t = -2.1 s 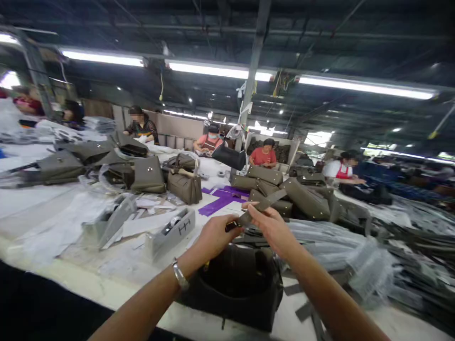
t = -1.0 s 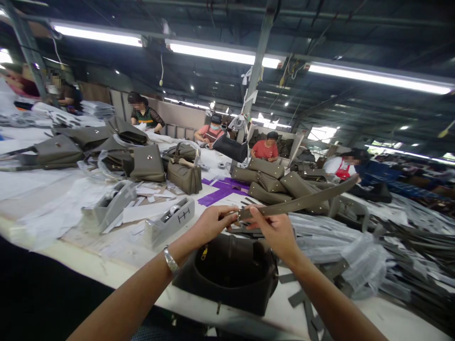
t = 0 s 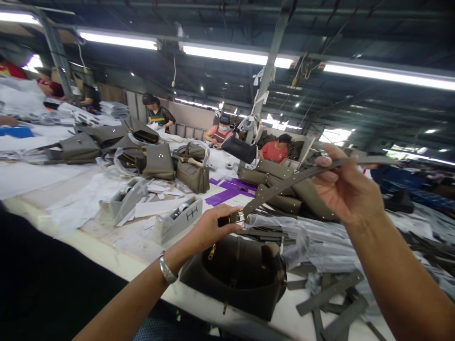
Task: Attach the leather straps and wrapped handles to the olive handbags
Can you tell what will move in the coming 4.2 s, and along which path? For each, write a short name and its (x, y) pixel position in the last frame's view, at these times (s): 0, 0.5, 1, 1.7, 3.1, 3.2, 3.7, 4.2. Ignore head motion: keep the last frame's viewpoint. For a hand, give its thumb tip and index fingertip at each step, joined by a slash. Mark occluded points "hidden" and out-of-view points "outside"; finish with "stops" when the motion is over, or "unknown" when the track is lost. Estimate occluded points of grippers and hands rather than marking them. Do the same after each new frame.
olive strap with plastic wrap: (313, 171) (269, 216) (239, 226) (228, 226) (225, 232) (224, 234) (218, 235) (218, 241)
left hand: (241, 228)/(243, 210) (238, 228)/(234, 213) (244, 238)/(243, 221) (227, 227)/(226, 219) (215, 240)/(218, 228) (215, 243)/(218, 231) (227, 242)/(223, 229) (226, 249)/(224, 237)
right hand: (338, 153)/(317, 150) (268, 209)/(275, 221) (241, 221)/(253, 232) (236, 232)/(231, 223) (233, 229)/(235, 234) (230, 229)/(236, 238) (226, 231)/(234, 240) (223, 239)/(230, 247)

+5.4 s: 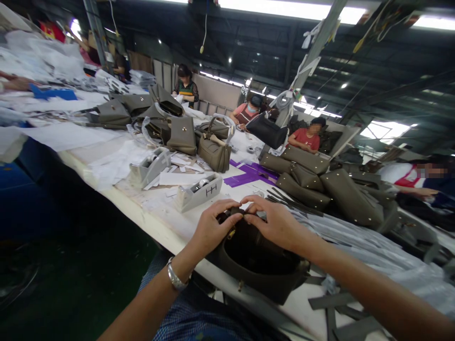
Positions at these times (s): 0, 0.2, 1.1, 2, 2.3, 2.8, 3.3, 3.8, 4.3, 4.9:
olive leather handbag: (262, 260) (258, 261) (256, 258) (286, 262) (285, 260) (291, 269) (296, 278) (318, 290) (327, 310) (329, 291)
olive strap with plastic wrap: (236, 213) (237, 214) (232, 214) (308, 182) (318, 196) (331, 202) (338, 201) (344, 205) (352, 213) (346, 201)
left hand: (239, 216)/(240, 206) (239, 212)/(239, 201) (195, 203)/(194, 191) (269, 206)/(262, 208) (285, 221)/(283, 223) (301, 225)/(291, 231) (304, 222)/(292, 223) (303, 215)/(303, 199) (322, 227)/(330, 229) (326, 228)/(320, 220)
right hand: (247, 218)/(241, 206) (248, 225)/(237, 208) (254, 213)/(243, 204) (344, 163)/(316, 167) (321, 191)/(292, 192) (333, 196)/(301, 193) (322, 227)/(295, 211) (319, 241)/(292, 229) (314, 248)/(292, 245) (310, 240)/(293, 246)

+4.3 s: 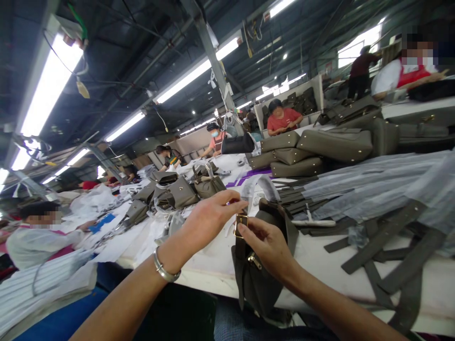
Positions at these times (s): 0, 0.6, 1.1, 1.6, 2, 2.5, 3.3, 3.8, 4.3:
olive leather handbag: (263, 263) (265, 249) (266, 252) (265, 254) (273, 255) (261, 246) (259, 235) (258, 236) (263, 239)
olive strap with plastic wrap: (256, 189) (255, 181) (255, 186) (249, 193) (256, 191) (224, 195) (228, 195) (226, 195) (219, 198)
left hand: (236, 212)/(249, 207) (242, 210)/(242, 206) (243, 231)/(249, 227) (239, 265)/(234, 229) (256, 262)/(251, 256) (257, 235)/(251, 236) (268, 232)/(267, 245) (268, 228)/(267, 242) (262, 235)/(261, 248)
right hand: (240, 227)/(236, 233) (242, 223)/(240, 232) (239, 244)/(239, 215) (252, 260)/(246, 237) (269, 259)/(264, 261) (276, 229)/(269, 224) (275, 244)/(274, 254) (271, 241)/(281, 262) (294, 226)/(293, 223)

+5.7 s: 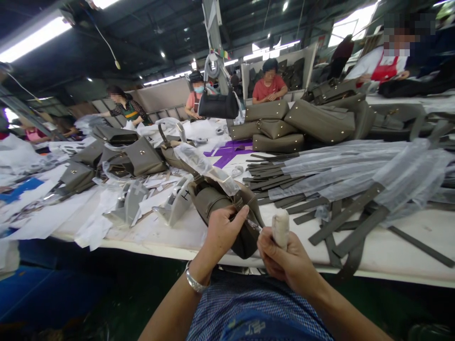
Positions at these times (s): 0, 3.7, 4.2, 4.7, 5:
olive leather handbag: (226, 216) (182, 155) stops
olive strap with plastic wrap: (199, 165) (173, 129) stops
olive leather handbag with gold clasp: (320, 122) (326, 121) (249, 148) (239, 205) (235, 223)
left hand: (248, 208)/(245, 222) (316, 121)/(312, 121) (224, 147)/(228, 146) (218, 223)/(218, 205) (172, 210)/(181, 201)

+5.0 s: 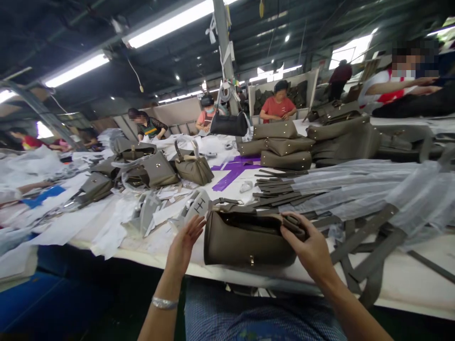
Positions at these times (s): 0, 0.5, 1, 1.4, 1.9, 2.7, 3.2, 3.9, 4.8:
olive strap with plastic wrap: hidden hidden hidden hidden hidden (301, 153) (253, 195) (245, 198) (257, 210)
left hand: (191, 222)/(197, 214) (235, 245)/(240, 221) (253, 246)/(261, 215) (232, 234)/(237, 216) (259, 224)/(261, 212) (263, 185)/(260, 188) (247, 206)/(242, 224) (211, 195)/(210, 198) (257, 214)/(260, 217)
right hand: (283, 227)/(284, 216) (278, 237)/(266, 227) (286, 266)/(277, 259) (380, 182)/(396, 172) unknown

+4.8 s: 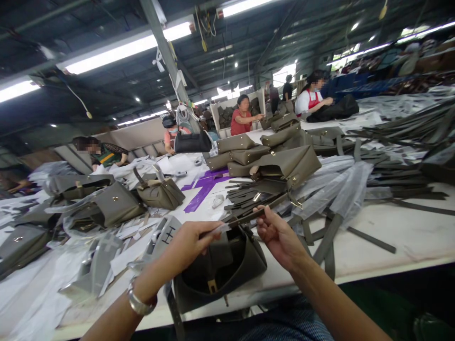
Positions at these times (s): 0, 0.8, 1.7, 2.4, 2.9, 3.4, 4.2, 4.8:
olive strap with plastic wrap: (217, 230) (209, 241) (199, 259) (201, 265) (196, 288) (196, 291) (192, 280) (185, 283)
left hand: (217, 234)/(222, 236) (202, 251)/(220, 239) (226, 243)/(221, 254) (233, 248)/(236, 235) (231, 235)/(233, 257) (231, 235)/(228, 262) (232, 226)/(223, 245) (233, 234)/(223, 243)
right hand: (266, 209)/(262, 208) (264, 227)/(260, 223) (261, 224)/(255, 230) (259, 227)/(251, 223) (256, 228)/(256, 242) (259, 225)/(254, 236) (242, 233)/(235, 222) (234, 243)/(233, 233)

